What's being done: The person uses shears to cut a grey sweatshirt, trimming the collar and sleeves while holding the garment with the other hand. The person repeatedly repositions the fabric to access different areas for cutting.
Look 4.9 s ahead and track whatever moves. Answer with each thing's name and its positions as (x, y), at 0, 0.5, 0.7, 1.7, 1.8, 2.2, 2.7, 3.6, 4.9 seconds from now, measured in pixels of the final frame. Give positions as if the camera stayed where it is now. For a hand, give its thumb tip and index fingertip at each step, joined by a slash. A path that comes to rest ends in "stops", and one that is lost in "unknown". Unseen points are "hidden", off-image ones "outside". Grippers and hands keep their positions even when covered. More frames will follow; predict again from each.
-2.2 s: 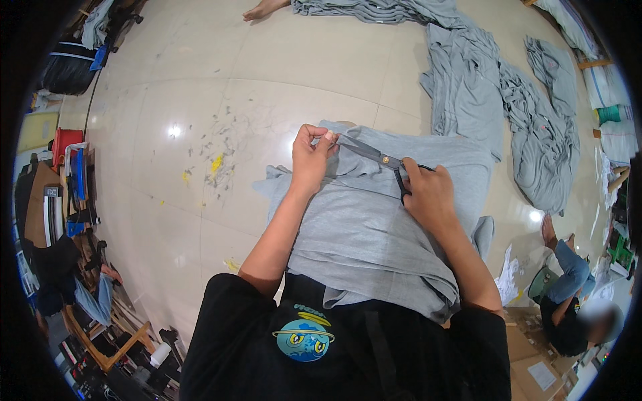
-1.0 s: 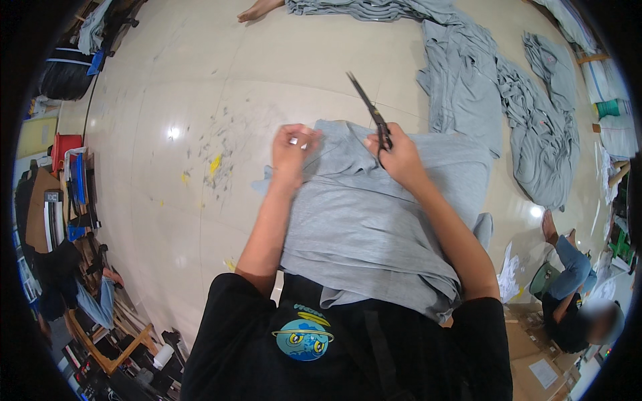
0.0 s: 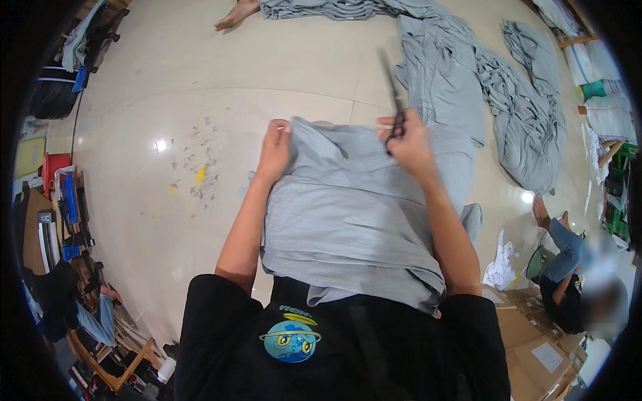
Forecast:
black tailor's shears: (398, 104) (493, 137) (492, 147) (514, 167) (523, 178) (493, 274) (520, 246) (523, 166) (420, 110)
grey sweatshirt: (369, 160) (384, 161) (389, 160) (381, 167) (383, 170) (366, 237) (359, 239) stops
left hand: (291, 131)/(294, 127) (272, 124)/(275, 121) (267, 126)/(267, 124) (263, 138)/(263, 134) (245, 140)/(250, 145) (255, 227)/(247, 236) (290, 159)/(286, 154) (214, 141)/(210, 136) (298, 125)/(292, 124)
right hand: (383, 132)/(395, 126) (471, 148)/(482, 151) (469, 157)/(478, 161) (499, 176)/(505, 168) (514, 193)/(513, 181) (483, 297)/(480, 286) (496, 277)/(507, 258) (490, 211)/(507, 189) (398, 164)/(409, 134)

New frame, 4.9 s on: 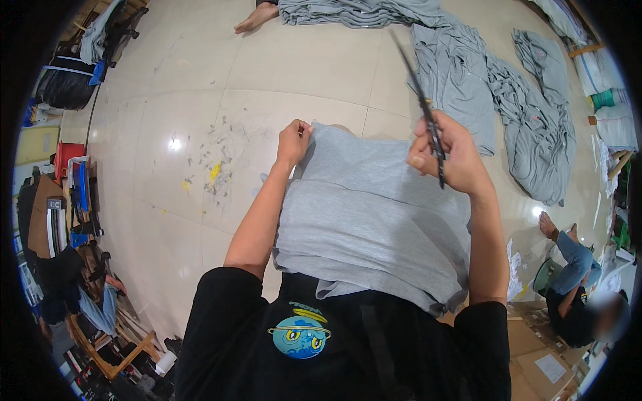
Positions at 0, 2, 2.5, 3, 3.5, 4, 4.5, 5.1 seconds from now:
black tailor's shears: (428, 113) (337, 117) (330, 102) (336, 104) (333, 102) (356, 144) (349, 163) (336, 159)
grey sweatshirt: (381, 167) (402, 172) (393, 169) (393, 170) (396, 169) (397, 169) (396, 163) (399, 162)
left hand: (312, 128)/(307, 128) (314, 149)/(312, 149) (304, 153)/(307, 142) (311, 157)/(309, 143) (301, 149)/(301, 155) (302, 151)/(303, 150) (293, 142)/(294, 146) (301, 146)/(301, 152)
right hand: (407, 164)/(417, 136) (328, 153)/(339, 142) (318, 134)/(328, 122) (315, 135)/(325, 124) (321, 132)/(336, 121) (356, 179)/(363, 150) (372, 194)/(363, 164) (361, 191)/(357, 161)

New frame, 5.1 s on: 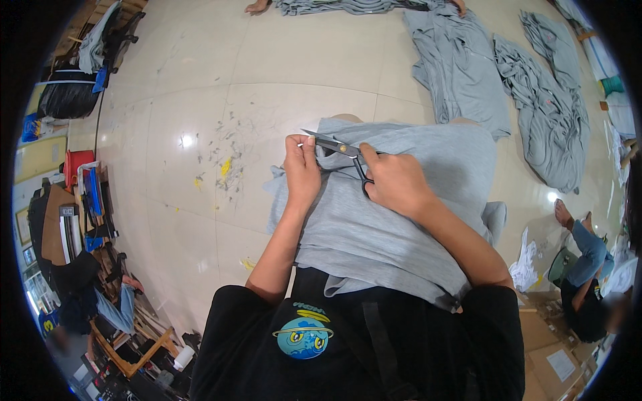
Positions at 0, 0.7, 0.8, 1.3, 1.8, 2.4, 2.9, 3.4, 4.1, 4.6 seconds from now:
black tailor's shears: (346, 149) (367, 126) (358, 117) (328, 111) (325, 101) (325, 104) (359, 140) (362, 154) (369, 146) (361, 125)
left hand: (309, 137)/(310, 144) (325, 153)/(322, 138) (326, 154)/(325, 138) (326, 159)/(320, 138) (323, 157)/(319, 139) (321, 148)/(321, 148) (301, 135)/(311, 141) (303, 135)/(309, 139) (313, 150)/(311, 137) (322, 151)/(315, 135)
right hand: (372, 182)/(368, 151) (374, 157)/(378, 133) (358, 149)/(367, 128) (326, 138)/(332, 129) (320, 126)/(326, 120) (317, 125)/(326, 123) (374, 172)/(379, 144) (389, 184)/(383, 159) (393, 182)/(388, 154) (371, 158)/(373, 138)

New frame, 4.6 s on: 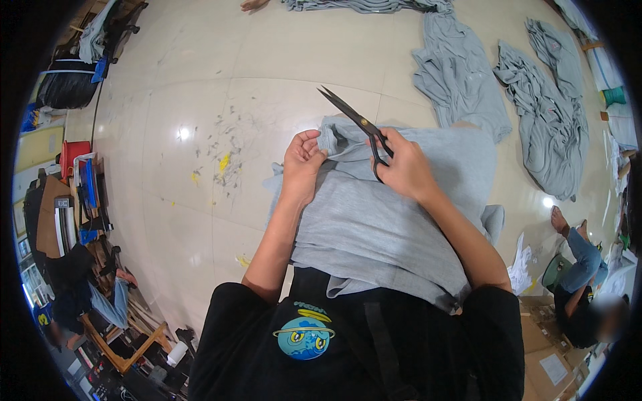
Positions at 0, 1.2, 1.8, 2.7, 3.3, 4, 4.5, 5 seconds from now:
black tailor's shears: (366, 125) (367, 128) (383, 156) (370, 155) (357, 157) (369, 121) (359, 119) (356, 123)
left hand: (325, 150)/(318, 133) (333, 144)/(331, 135) (315, 135)/(323, 139) (320, 136)/(324, 139) (318, 139)/(322, 144) (320, 134)/(327, 138) (242, 128)/(236, 126) (351, 131)/(352, 131)
right hand: (375, 160)/(377, 139) (367, 160)/(368, 148) (408, 188)/(405, 161) (397, 186)/(391, 161) (385, 187)/(384, 172) (359, 159)/(375, 140) (353, 143)/(356, 134) (354, 148)/(351, 141)

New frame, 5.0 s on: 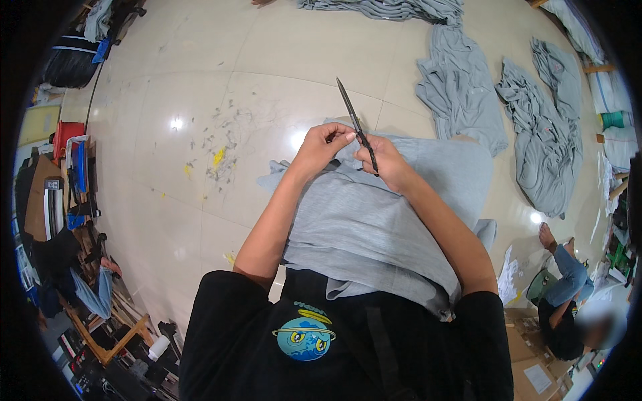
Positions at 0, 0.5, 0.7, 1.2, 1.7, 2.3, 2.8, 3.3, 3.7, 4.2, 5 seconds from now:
black tailor's shears: (358, 127) (364, 119) (365, 120) (369, 122) (369, 124) (382, 135) (368, 171) (368, 172) (369, 172) (401, 132) (378, 128)
grey sweatshirt: (411, 165) (411, 167) (412, 167) (412, 167) (414, 169) (402, 168) (404, 165) (404, 166) (404, 165) (399, 170) (414, 169)
left hand: (352, 136)/(353, 136) (333, 126)/(334, 128) (310, 116)/(309, 117) (345, 135)/(345, 145) (349, 140)/(349, 145) (329, 128)/(335, 135) (331, 127)/(337, 133) (331, 131)/(338, 138) (336, 135)/(341, 144) (288, 121)/(295, 125) (358, 156)/(354, 147)
right hand: (354, 152)/(351, 145) (360, 154)/(355, 140) (361, 154)/(357, 139) (363, 156)/(359, 142) (365, 159)/(360, 144) (375, 160)/(377, 163) (373, 183)/(368, 200) (373, 183)/(367, 198) (369, 181)/(365, 195) (391, 147)/(387, 157) (359, 151)/(368, 144)

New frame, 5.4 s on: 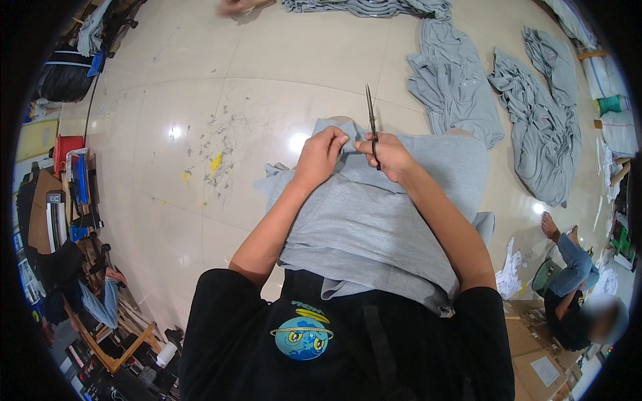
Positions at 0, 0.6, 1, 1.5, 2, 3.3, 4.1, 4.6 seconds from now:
black tailor's shears: (372, 125) (373, 127) (368, 124) (375, 104) (405, 114) (473, 276) (476, 99) (390, 99)
grey sweatshirt: (409, 165) (408, 165) (405, 164) (405, 167) (378, 171) (383, 230) stops
left hand: (343, 136)/(340, 137) (345, 141)/(342, 140) (227, 118)/(229, 119) (327, 147)/(327, 145) (310, 154)/(305, 153) (266, 241)/(260, 228) (415, 201)/(417, 185) (319, 127)/(310, 129)
right hand: (354, 144)/(362, 139) (353, 140)/(361, 139) (350, 141)/(359, 138) (357, 133)/(367, 126) (395, 146)/(413, 136) (456, 305)/(470, 289) (464, 117)/(459, 111) (372, 113)/(375, 118)

